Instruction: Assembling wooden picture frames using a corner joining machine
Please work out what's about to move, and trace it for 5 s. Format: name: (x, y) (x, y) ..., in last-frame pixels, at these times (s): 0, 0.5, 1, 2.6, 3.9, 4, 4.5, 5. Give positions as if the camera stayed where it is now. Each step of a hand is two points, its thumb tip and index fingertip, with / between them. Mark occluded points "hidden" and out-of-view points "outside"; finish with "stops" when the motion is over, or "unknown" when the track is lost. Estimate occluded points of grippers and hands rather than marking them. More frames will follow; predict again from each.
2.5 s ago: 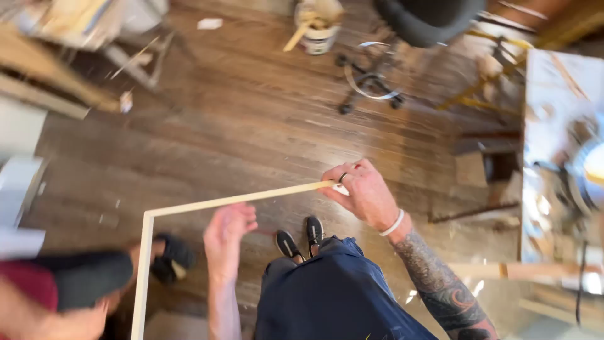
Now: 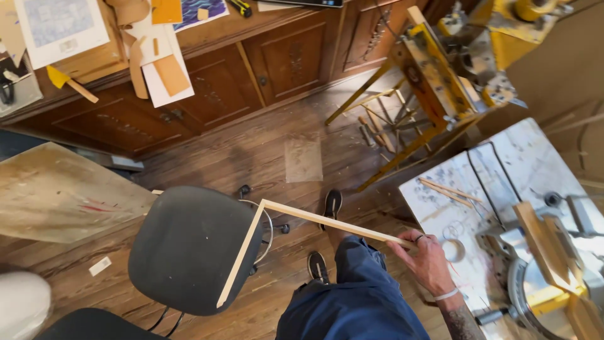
L-shaped wooden frame half: (307, 216) (296, 108) (335, 9) (412, 35) (305, 47) (282, 37) (252, 53) (241, 64)
right hand: (391, 246)/(401, 244) (369, 140)/(379, 142) (402, 64)/(411, 68) (463, 111)/(463, 112) (380, 139)/(379, 145) (368, 141)/(367, 147) (353, 125)/(352, 135) (349, 126)/(347, 135)

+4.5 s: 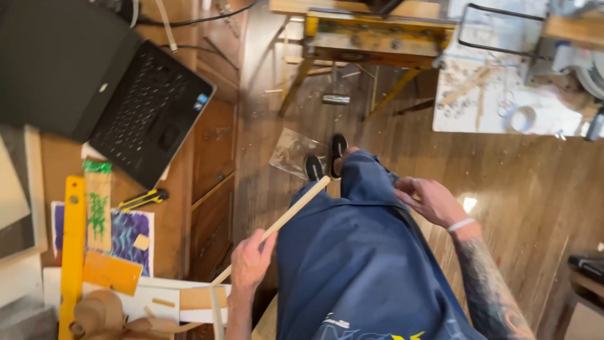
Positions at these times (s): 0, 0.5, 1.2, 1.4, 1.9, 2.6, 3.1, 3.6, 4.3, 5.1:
L-shaped wooden frame half: (250, 249) (250, 259) (310, 281) (343, 288) (338, 245) (308, 210) (317, 198) (328, 201) (308, 222) (317, 197)
short thin wooden offcut: (274, 91) (274, 91) (274, 91) (274, 91) (274, 91) (274, 91) (274, 91) (296, 104) (274, 162) (391, 149)
left hand: (273, 237)/(265, 244) (272, 246)/(264, 256) (316, 262)/(318, 276) (344, 266)/(346, 278) (335, 228)/(339, 233) (305, 203)/(310, 207) (314, 189)/(317, 193) (327, 194)/(328, 198) (306, 205)/(308, 211) (330, 182)/(333, 174)
right hand: (394, 194)/(397, 192) (390, 196)/(393, 197) (391, 161)/(394, 160) (394, 140)/(397, 140) (331, 145)/(335, 144) (311, 124)/(311, 120) (291, 88)/(287, 83) (304, 98)/(307, 100) (292, 155)/(293, 154) (381, 157)/(378, 142)

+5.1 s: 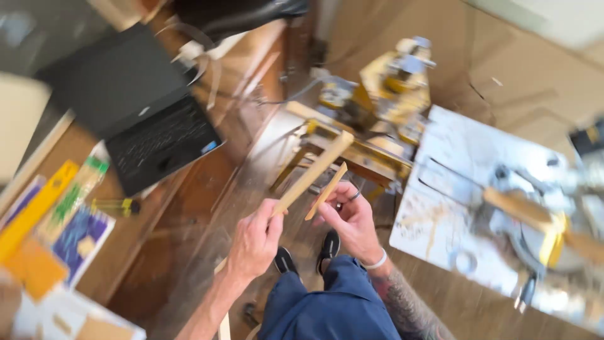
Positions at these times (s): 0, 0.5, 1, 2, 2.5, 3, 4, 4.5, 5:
L-shaped wooden frame half: (264, 223) (441, 230) (475, 260) (463, 332) outside outside (468, 337) outside outside
short thin wooden offcut: (326, 192) (548, 288) outside outside outside outside outside outside outside
left hand: (279, 213)/(284, 210) (453, 240)/(445, 241) (495, 291)/(480, 283) outside outside outside outside outside outside
right hand: (323, 205)/(325, 195) (522, 289)/(513, 275) outside outside outside outside outside outside outside

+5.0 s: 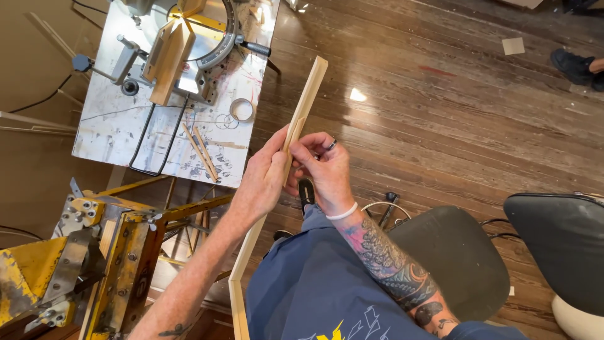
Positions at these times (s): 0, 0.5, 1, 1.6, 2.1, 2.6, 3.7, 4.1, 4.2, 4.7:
L-shaped wooden frame half: (264, 210) (266, 210) (260, 214) (214, 255) (195, 242) (205, 225) hidden hidden (419, 286) outside
short thin wooden offcut: (292, 151) (294, 139) (304, 133) (234, 195) (243, 163) (206, 147) stops
left hand: (284, 148)/(298, 125) (287, 155)/(297, 115) (284, 166)/(296, 137) (226, 222)/(231, 206) (193, 230)/(203, 229) (203, 222)/(209, 219) unknown
right hand: (292, 145)/(299, 144) (290, 141)/(293, 132) (299, 133)/(306, 124) (235, 196)/(243, 186) (242, 158)/(245, 160) (239, 155)/(240, 156) (312, 295)/(310, 293) (317, 318)/(316, 313) outside outside

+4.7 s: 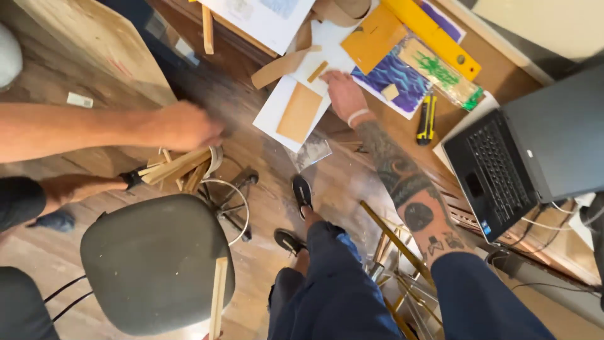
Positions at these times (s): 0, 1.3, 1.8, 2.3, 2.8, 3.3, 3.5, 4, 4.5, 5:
L-shaped wooden frame half: (216, 316) (411, 339) outside outside outside outside outside outside outside (566, 305)
small tan rectangular shim: (318, 71) (454, 309) outside outside outside hidden hidden hidden hidden hidden
left hand: (213, 141)/(203, 130) (449, 332)/(445, 320) outside outside outside outside outside outside outside (526, 328)/(524, 329)
right hand: (339, 87)/(322, 75) (471, 333)/(474, 323) outside outside outside outside outside outside outside outside

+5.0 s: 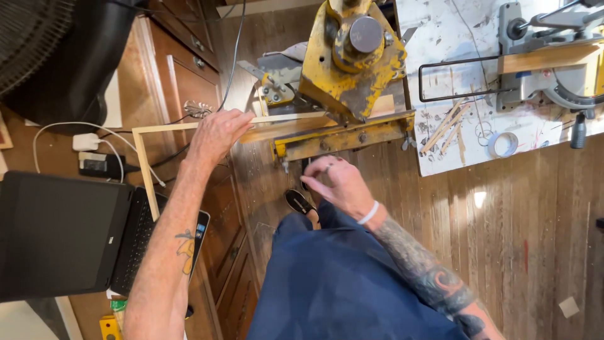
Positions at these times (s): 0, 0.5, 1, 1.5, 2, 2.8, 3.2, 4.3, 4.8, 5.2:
L-shaped wooden frame half: (193, 125) (225, 125) (229, 124) (229, 118) (222, 126) (216, 123) (219, 125) (226, 126) stops
left hand: (249, 128)/(252, 121) (280, 124)/(277, 122) (283, 115)/(288, 111) (281, 114)/(288, 109) (271, 115)/(275, 113) (260, 119)/(271, 115) (275, 114)/(283, 110) (286, 116)/(288, 114) (284, 113)/(285, 114) (282, 119)/(289, 113)
right hand: (304, 179)/(307, 176) (274, 159)/(280, 124) (275, 148)/(286, 117) (277, 148)/(289, 117) (272, 141)/(289, 112) (272, 143)/(290, 113) (272, 142)/(291, 113) (283, 146)/(297, 121) (286, 144)/(298, 115) (293, 147)/(297, 114)

